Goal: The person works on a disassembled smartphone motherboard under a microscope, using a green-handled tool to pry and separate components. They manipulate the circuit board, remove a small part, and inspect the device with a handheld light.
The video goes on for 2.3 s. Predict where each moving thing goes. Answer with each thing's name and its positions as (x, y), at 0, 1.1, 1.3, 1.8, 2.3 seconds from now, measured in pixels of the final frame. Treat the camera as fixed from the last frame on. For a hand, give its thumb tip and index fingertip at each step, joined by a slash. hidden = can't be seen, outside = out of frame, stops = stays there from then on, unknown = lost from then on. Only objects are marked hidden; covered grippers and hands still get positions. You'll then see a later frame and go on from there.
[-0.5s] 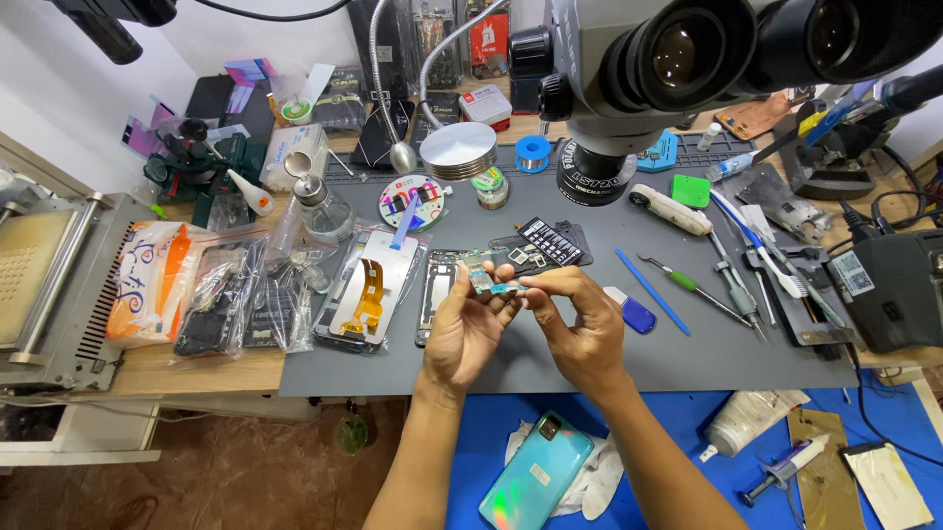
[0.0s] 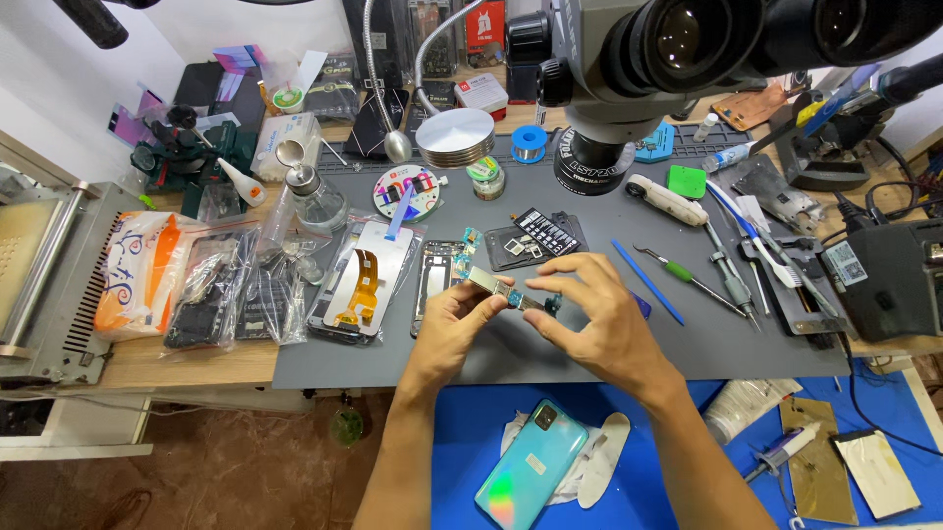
smartphone motherboard: (494, 284) (535, 230) (535, 229) (518, 248) (524, 249)
left hand: (504, 298)/(507, 281) (418, 298)/(423, 280) (418, 297)/(420, 280) (427, 299)/(421, 280) (433, 301)/(426, 279)
right hand: (527, 312)/(530, 286) (551, 245)/(555, 237) (548, 248)/(556, 238) (546, 257)/(543, 241) (544, 264)/(528, 218)

